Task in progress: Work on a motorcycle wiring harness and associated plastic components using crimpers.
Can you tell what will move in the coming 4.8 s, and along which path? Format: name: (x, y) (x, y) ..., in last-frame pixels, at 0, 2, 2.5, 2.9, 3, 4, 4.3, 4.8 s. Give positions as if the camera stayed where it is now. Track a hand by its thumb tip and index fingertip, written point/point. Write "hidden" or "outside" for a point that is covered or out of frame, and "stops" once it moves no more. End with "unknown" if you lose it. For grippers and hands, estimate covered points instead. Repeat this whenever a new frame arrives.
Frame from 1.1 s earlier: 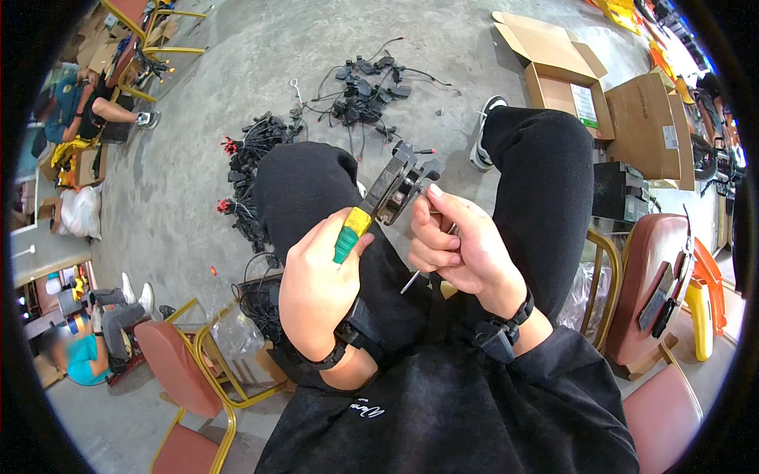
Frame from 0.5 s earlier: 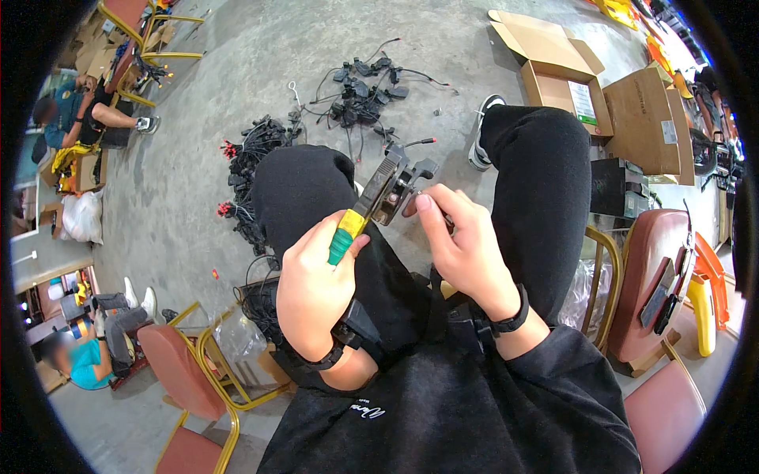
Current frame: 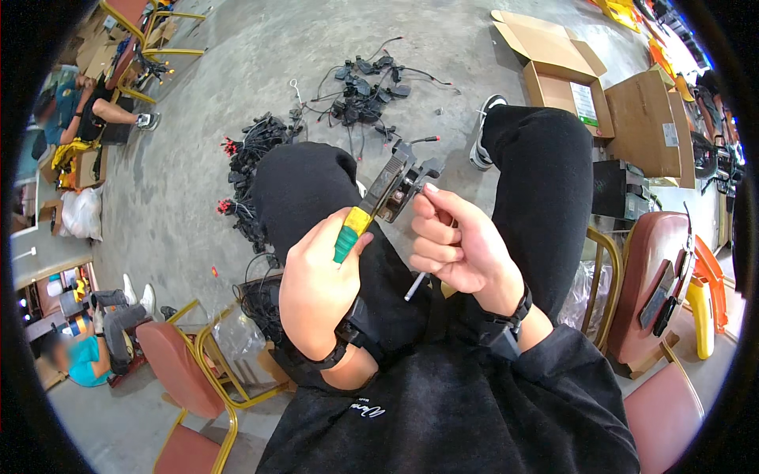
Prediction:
silver hex key: (427, 270) hidden hidden hidden hidden (427, 270) (427, 270) (436, 234)
right hand: (435, 184)/(430, 217) (419, 200)/(421, 205) (429, 189)/(417, 224) (420, 199)/(416, 217) (419, 200)/(422, 203) (429, 188)/(434, 219) (432, 188)/(428, 215) (413, 189)/(418, 224)

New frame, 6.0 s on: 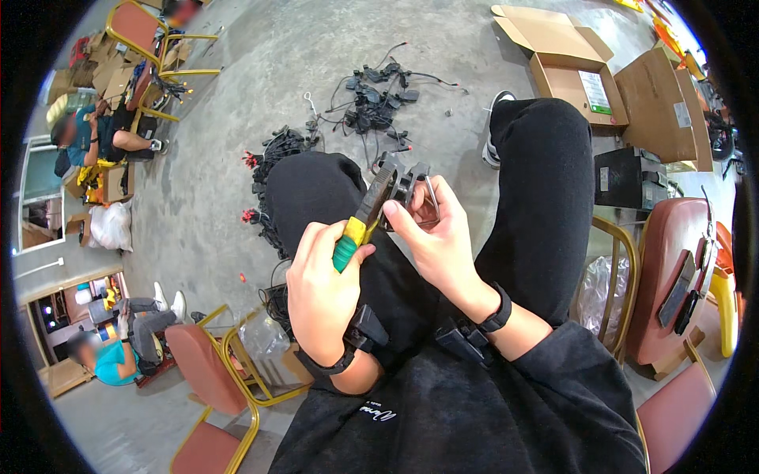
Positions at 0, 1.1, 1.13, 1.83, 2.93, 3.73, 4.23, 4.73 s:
green and yellow handled pliers: (356, 230) (399, 261) (400, 262) (396, 268) (404, 257) (409, 255) hidden hidden
black plastic lever housing with cable: (401, 190) (414, 215) (415, 215) (420, 215) (504, 171) (465, 178) (445, 193) (436, 183)
silver hex key: (433, 201) hidden hidden hidden (460, 187) (431, 194) hidden hidden
left hand: (366, 249)/(343, 229) (402, 284)/(382, 238) (402, 285)/(381, 239) (390, 288)/(380, 231) (414, 255)/(402, 256) (399, 194)/(392, 210) (436, 209)/(435, 185) (378, 185)/(389, 187)
right hand: (388, 207)/(418, 210) (428, 185)/(408, 202) (428, 185)/(406, 205) (433, 184)/(413, 201) (529, 132)/(504, 141) (492, 138)/(465, 145) (470, 159)/(447, 167) (457, 172)/(447, 170)

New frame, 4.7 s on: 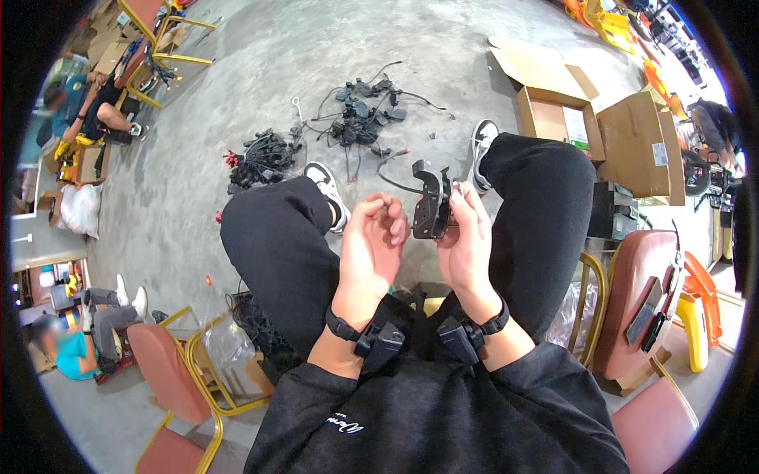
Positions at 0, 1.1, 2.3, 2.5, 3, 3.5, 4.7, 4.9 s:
black plastic lever housing with cable: (431, 204) (410, 216) (362, 234) (360, 233) (359, 225) (365, 217) (546, 202) (579, 206)
silver hex key: hidden (456, 223) (408, 266) (401, 273) (407, 275) (406, 263) (515, 220) (535, 221)
left hand: (374, 201)/(385, 204) (370, 199)/(386, 210) (347, 198)/(371, 211) (342, 199)/(366, 217) (337, 196)/(355, 212) (340, 193)/(360, 203) (404, 195)/(417, 203) (395, 170)/(408, 153)
right hand: (452, 195)/(441, 193) (419, 229)/(430, 212) (382, 266)/(381, 248) (374, 270)/(375, 249) (377, 270)/(377, 254) (389, 268)/(377, 244) (555, 209)/(534, 179) (607, 212)/(562, 182)

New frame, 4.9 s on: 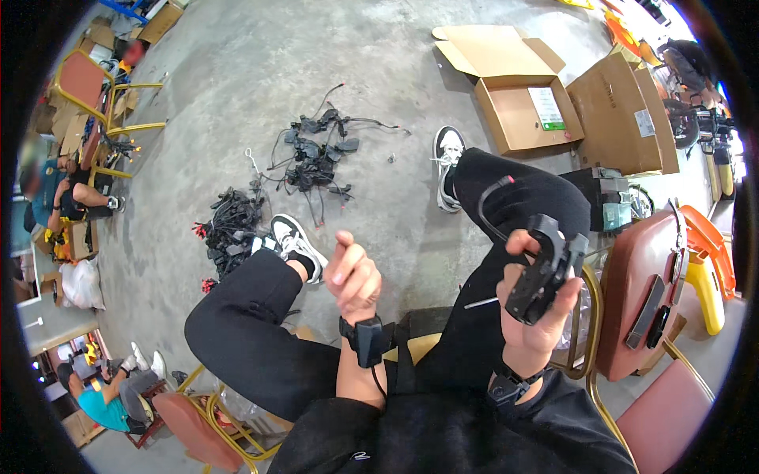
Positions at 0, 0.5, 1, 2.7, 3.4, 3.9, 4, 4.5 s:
black plastic lever housing with cable: (543, 273) (527, 247) (533, 249) (466, 252) (429, 338) (406, 310) (404, 306) (409, 295)
silver hex key: (484, 302) (478, 280) (480, 270) (448, 323) (430, 377) (414, 355) (412, 353) (404, 342)
small metal coil spring: (390, 159) (390, 159) (390, 159) (397, 222) (360, 457) (348, 333) (343, 331) (363, 331)
left hand: (337, 241)/(340, 228) (360, 153)/(370, 155) (387, 171)/(396, 158) (378, 227)/(393, 193) (357, 402)/(343, 395) (340, 316)/(363, 298) (337, 315)/(361, 295) (364, 321)/(370, 292)
right hand: (576, 287)/(523, 234) (555, 249)/(518, 236) (539, 241)/(517, 244) (474, 269)/(462, 233) (424, 361)/(428, 298) (404, 331)/(408, 284) (400, 327)/(403, 284) (392, 316)/(407, 285)

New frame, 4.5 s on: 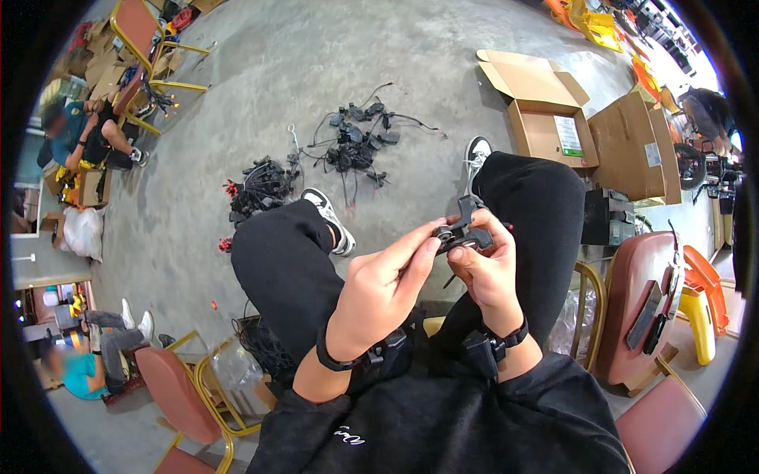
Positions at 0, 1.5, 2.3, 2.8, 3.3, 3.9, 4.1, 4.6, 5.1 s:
black plastic lever housing with cable: (463, 235) (427, 243) (430, 238) (437, 233) (429, 236) (431, 236) (429, 235) (441, 231) (466, 214)
silver hex key: (452, 280) (469, 250) (473, 246) (475, 243) (470, 244) (471, 244) (469, 243) (476, 239) (470, 270)
small dark bolt: hidden hidden hidden (386, 232) (383, 220) (379, 203) (370, 204) (370, 214) (298, 204)
left hand: (428, 244)/(436, 220) (411, 236)/(420, 218) (351, 198)/(365, 203) (377, 225)/(385, 200) (379, 206)/(388, 192) (360, 194)/(388, 216) (357, 193)/(379, 207) (365, 206)/(384, 189) (282, 204)/(296, 190)
right hand: (447, 251)/(460, 228) (435, 245)/(435, 243) (440, 238)/(442, 239) (444, 231)/(448, 234) (436, 237)/(442, 235) (437, 238)/(445, 234) (437, 237)/(443, 232) (451, 233)/(456, 232) (474, 215)/(478, 212)

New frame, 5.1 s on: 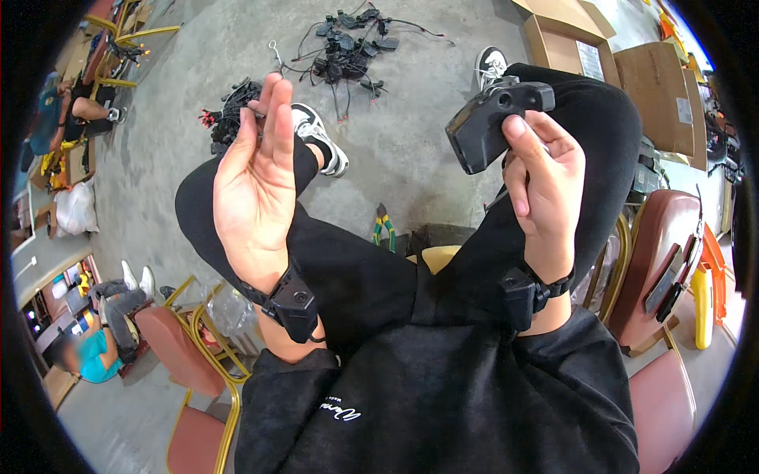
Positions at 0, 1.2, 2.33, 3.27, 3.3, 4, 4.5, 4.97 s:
black plastic lever housing with cable: (492, 122) (484, 122) (460, 125) (434, 138) (434, 138) (529, 138) (673, 163) (685, 169)
silver hex key: (496, 199) (483, 194) (466, 204) (474, 160) (475, 161) (496, 205) (595, 214) (618, 226)
small metal coil spring: hidden (264, 110) (341, 152) hidden hidden hidden hidden hidden
small dark bolt: (259, 116) (278, 126) hidden hidden hidden hidden hidden hidden
left hand: (237, 121)/(253, 99) (258, 123)/(279, 112) (323, 167)/(333, 146) (409, 170)/(404, 153) (408, 171)/(401, 154) (286, 177)/(289, 148) (197, 227)/(221, 219) (259, 212)/(257, 202)
right hand: (504, 124)/(507, 122) (498, 120)/(498, 120) (463, 134)/(468, 126) (434, 154)/(443, 133) (434, 156)/(442, 134) (534, 145)/(519, 130) (669, 147)/(658, 121) (675, 157)/(666, 146)

